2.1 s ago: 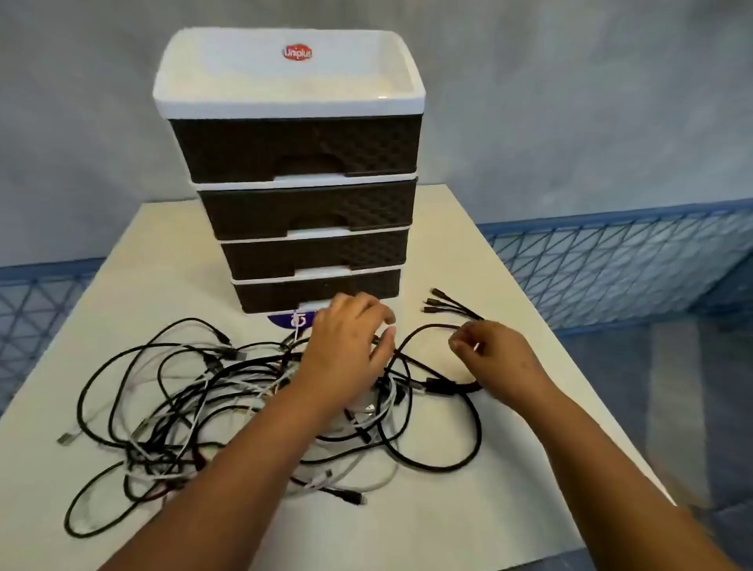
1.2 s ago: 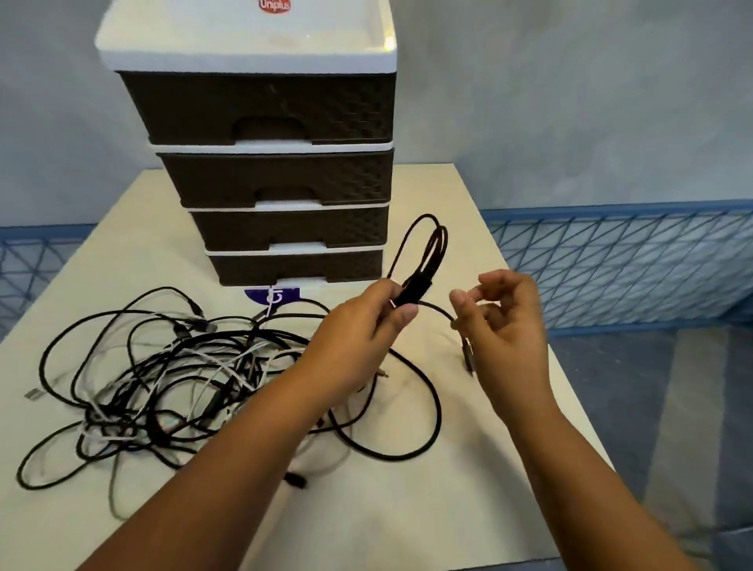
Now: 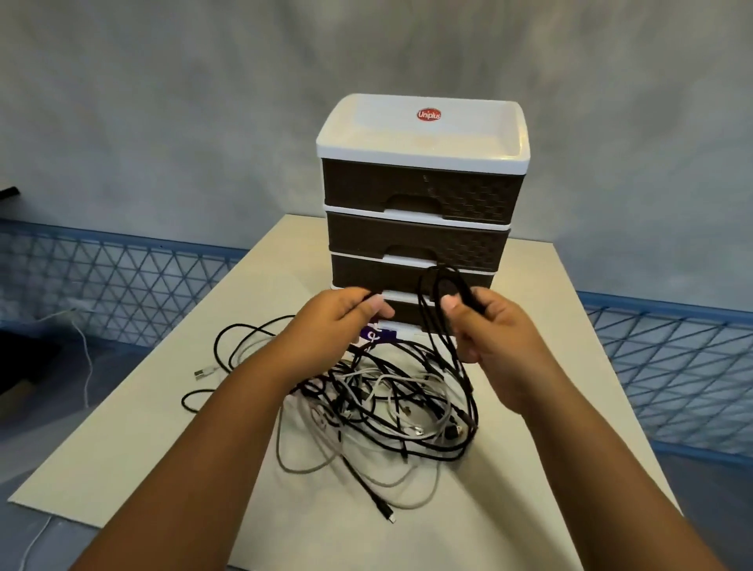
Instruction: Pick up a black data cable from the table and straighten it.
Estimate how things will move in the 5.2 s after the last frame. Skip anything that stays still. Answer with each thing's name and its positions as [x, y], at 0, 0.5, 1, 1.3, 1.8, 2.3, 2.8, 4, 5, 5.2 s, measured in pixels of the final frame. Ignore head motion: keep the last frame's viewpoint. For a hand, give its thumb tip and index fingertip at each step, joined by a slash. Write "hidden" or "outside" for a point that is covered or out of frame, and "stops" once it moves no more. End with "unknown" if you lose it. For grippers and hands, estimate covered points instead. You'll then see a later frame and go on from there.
black three-headed data cable: [464, 300] [385, 291] [373, 278] [400, 239] [392, 300] [332, 306] [322, 313] [338, 262] [329, 292] [342, 290]
tangle of black and white cables: [371, 394] [352, 386] [349, 390] [366, 390] [369, 386] [341, 374] [345, 379] [364, 382] [332, 377] [343, 383]
left hand: [378, 296]/[391, 313] [369, 237]/[398, 245] [316, 365]/[323, 362] [302, 374]/[312, 372] [290, 338]/[304, 334] [291, 300]/[303, 299] [300, 315]/[308, 301] [302, 333]/[303, 339] [297, 308]/[305, 297] [305, 356]/[303, 352]
right hand: [444, 302]/[445, 310] [337, 303]/[342, 305] [352, 281]/[350, 285] [378, 215]/[375, 218] [410, 280]/[398, 296] [307, 322]/[308, 319] [300, 318]/[305, 326] [335, 270]/[337, 283] [318, 298]/[313, 302] [333, 295]/[327, 299]

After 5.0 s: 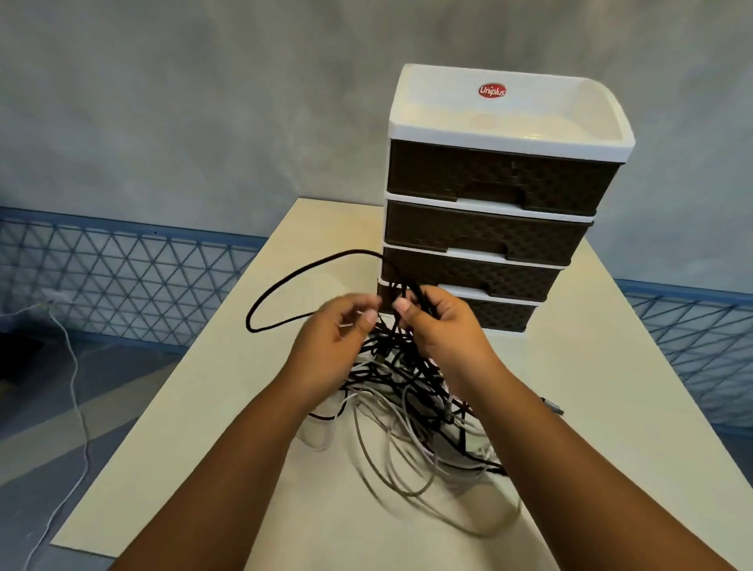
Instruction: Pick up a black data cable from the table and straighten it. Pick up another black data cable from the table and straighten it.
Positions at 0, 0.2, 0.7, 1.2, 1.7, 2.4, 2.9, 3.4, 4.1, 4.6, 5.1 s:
black three-headed data cable: [418, 294] [431, 293] [508, 250] outside outside outside outside outside [270, 515] [261, 477] [364, 444]
thick black data cable: hidden hidden hidden hidden hidden hidden hidden hidden [488, 376] [477, 257] [448, 214]
tangle of black and white cables: [400, 383] [406, 386] [427, 398] [420, 394] [420, 394] [420, 394] [420, 394] [420, 394] [420, 394] [402, 392] [416, 386]
left hand: [374, 312]/[383, 299] [379, 363]/[379, 360] [373, 390]/[381, 369] [419, 340]/[322, 266] outside outside [365, 565]/outside [345, 411]/[390, 422] [295, 275]/[308, 291] [314, 279]/[328, 294] [383, 202]/[427, 237]
right hand: [398, 301]/[395, 305] [412, 296]/[409, 302] [480, 251]/[475, 251] outside/[734, 381] outside outside outside outside [394, 403]/[394, 389] [491, 280]/[488, 292] [460, 233]/[464, 239]

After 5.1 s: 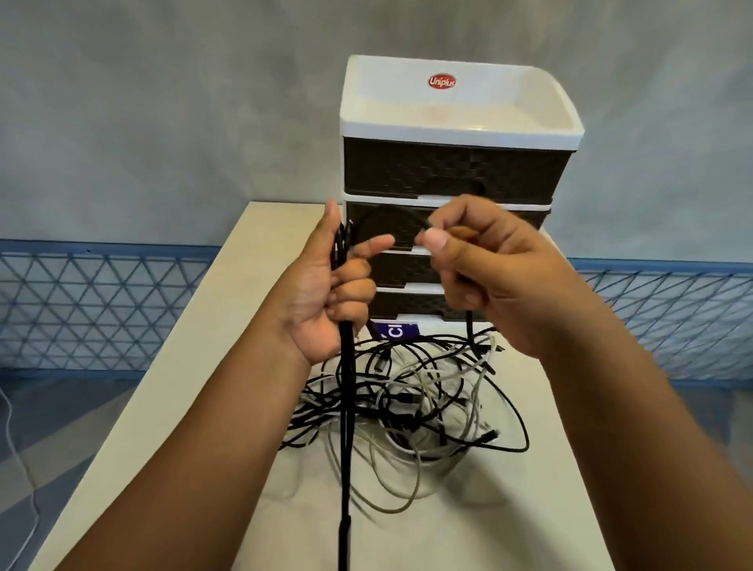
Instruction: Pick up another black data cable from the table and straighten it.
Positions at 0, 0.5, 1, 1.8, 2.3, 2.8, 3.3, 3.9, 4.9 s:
black three-headed data cable: [346, 471] [345, 444] [360, 475] [370, 471] [376, 465] [349, 485] [342, 470] [284, 564] outside
thick black data cable: [412, 218] [392, 291] [433, 176] [388, 184] [333, 130] [293, 133] [251, 221] [278, 378] outside
tangle of black and white cables: [394, 400] [389, 398] [407, 400] [402, 399] [391, 401] [393, 395] [374, 413] stops
left hand: [341, 208]/[391, 241] [285, 197]/[292, 211] [344, 238]/[374, 263] [412, 245]/[427, 272] [390, 198]/[416, 219] [424, 323]/[418, 313] [238, 265]/[329, 262] [314, 343]/[317, 410] [227, 378]/[250, 410]
right hand: [427, 238]/[431, 244] [461, 365]/[474, 367] [490, 249]/[483, 294] [436, 336]/[428, 328] [418, 337]/[413, 332] [444, 232]/[440, 237] [439, 313]/[436, 327] [284, 332]/[274, 390] outside

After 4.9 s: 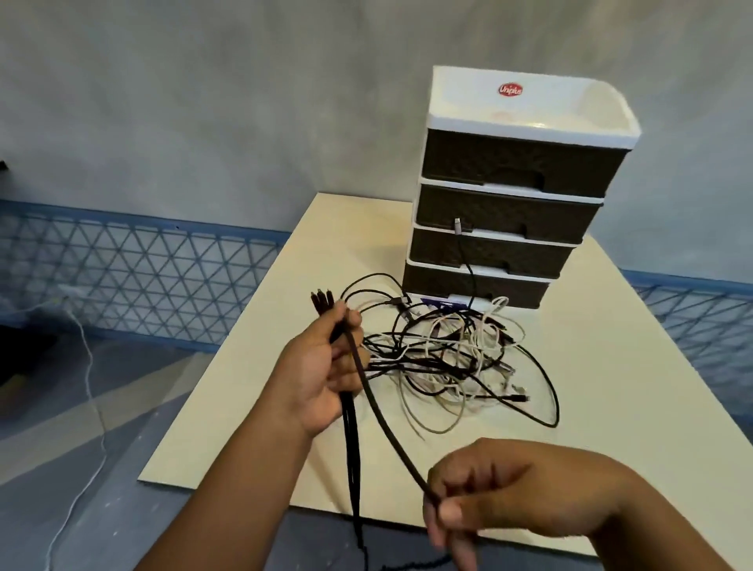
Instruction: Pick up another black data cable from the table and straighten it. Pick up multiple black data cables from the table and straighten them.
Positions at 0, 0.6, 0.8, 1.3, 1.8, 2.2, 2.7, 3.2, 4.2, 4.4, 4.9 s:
black three-headed data cable: [354, 483] outside outside outside outside outside outside [458, 523] [380, 410] [387, 399] [424, 385]
thick black data cable: [394, 441] outside outside outside outside outside outside [463, 531] [387, 411] [392, 404] [431, 385]
black cable with silver plug: [471, 271] [471, 271] [471, 271] [471, 271] [471, 271] [471, 271] [471, 271] [471, 271] [477, 273] [501, 214] [479, 215]
tangle of black and white cables: [441, 351] [441, 351] [441, 351] [441, 351] [441, 351] [441, 351] [441, 351] [441, 351] [441, 351] [443, 326] [470, 311]
left hand: [340, 296]/[358, 318] outside outside [594, 459]/[630, 504] [742, 551]/outside [671, 467]/[718, 550] [627, 369]/[669, 497] [412, 275]/[405, 336] [403, 237]/[406, 257] [409, 233]/[413, 251] [427, 224]/[442, 225]
right hand: [438, 492]/[435, 528] [515, 372]/[487, 386] [614, 409]/[579, 413] outside outside outside outside [492, 463]/[480, 447] [471, 278]/[470, 291] [495, 215]/[488, 227] [486, 221]/[485, 261]

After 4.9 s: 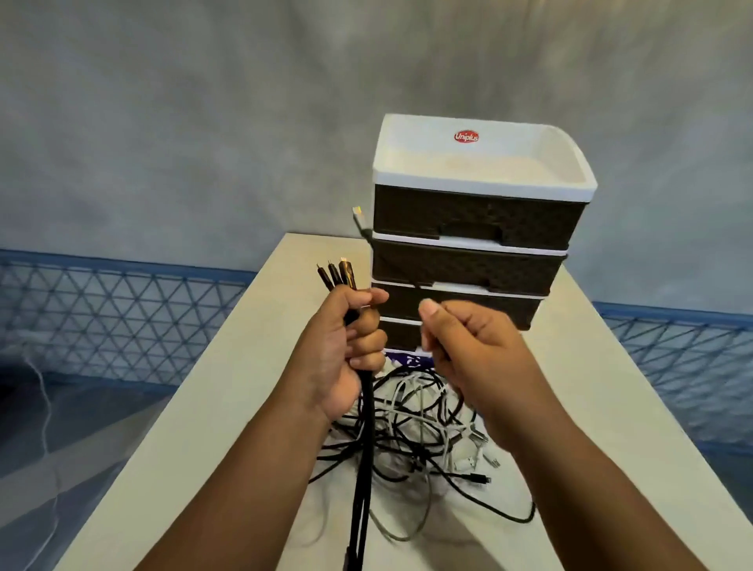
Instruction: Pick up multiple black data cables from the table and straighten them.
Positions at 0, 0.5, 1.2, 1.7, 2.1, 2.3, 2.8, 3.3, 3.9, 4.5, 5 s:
black three-headed data cable: [359, 500] [366, 515] [315, 509] [334, 522] [344, 518] [330, 532] [318, 531] [314, 533] [307, 540] [297, 537] [291, 554]
thick black data cable: [367, 500] [374, 515] [327, 516] [350, 524] [355, 525] [341, 532] [336, 532] [334, 534] [330, 541] [318, 539] [315, 556]
black cable with silver plug: [418, 292] [390, 347] [363, 369] [411, 297] [387, 365] [419, 354] [416, 346] [438, 327] [454, 333] [436, 325] [431, 377]
tangle of black and white cables: [406, 424] [406, 424] [406, 424] [400, 425] [397, 430] [391, 418] [401, 413] [411, 408] [393, 393] [387, 392] [402, 404]
left hand: [367, 296]/[382, 298] [371, 290]/[389, 323] [284, 260]/[288, 291] [418, 345]/[418, 346] [401, 313]/[411, 317] [390, 347]/[394, 337] [413, 389]/[415, 378] [420, 391]/[404, 377] [384, 366]/[381, 365] [383, 357]/[345, 374] [393, 406]/[379, 411]
right hand: [425, 302]/[424, 350] [391, 355]/[396, 402] [441, 374]/[436, 370] [420, 296]/[416, 282] [390, 399]/[384, 400] [404, 376]/[401, 385] [413, 352]/[405, 357] [433, 324]/[430, 326] [450, 341]/[443, 344] [429, 328]/[424, 332] [464, 375]/[473, 381]

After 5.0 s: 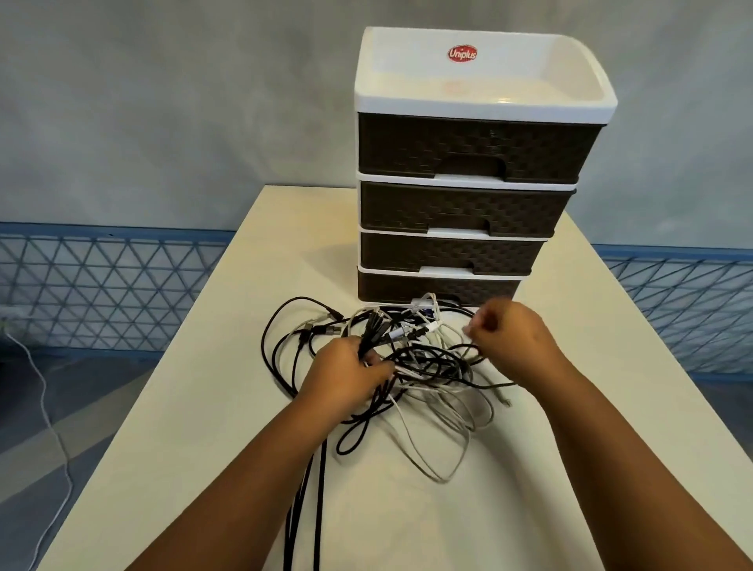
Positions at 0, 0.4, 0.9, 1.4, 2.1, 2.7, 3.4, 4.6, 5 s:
black three-headed data cable: [294, 512] [296, 508] [285, 512] [266, 498] [272, 506] [271, 504] [272, 500] [275, 484] [282, 499]
thick black data cable: [319, 512] [319, 509] [306, 511] [282, 503] [286, 511] [284, 504] [287, 500] [289, 483] [303, 498]
black cable with silver plug: [429, 330] [404, 338] [435, 359] [473, 285] [396, 357] [425, 311] [631, 247] [435, 199] [424, 217]
tangle of black and white cables: [400, 359] [393, 362] [382, 371] [390, 369] [403, 372] [386, 389] [395, 376] [412, 366] [413, 374]
left hand: [390, 361]/[376, 367] [378, 336]/[366, 347] [327, 286]/[344, 303] [289, 240]/[309, 261] [298, 262]/[321, 281] [312, 261]/[333, 283] [307, 259]/[330, 282] [348, 243]/[349, 268] [429, 364]/[400, 349]
right hand: [463, 325]/[473, 331] [436, 334]/[436, 338] [434, 365]/[433, 354] [492, 259]/[477, 275] [348, 483]/[337, 447] [414, 252]/[427, 286] [682, 104]/[671, 130] [442, 188]/[441, 214] [441, 185]/[432, 215]

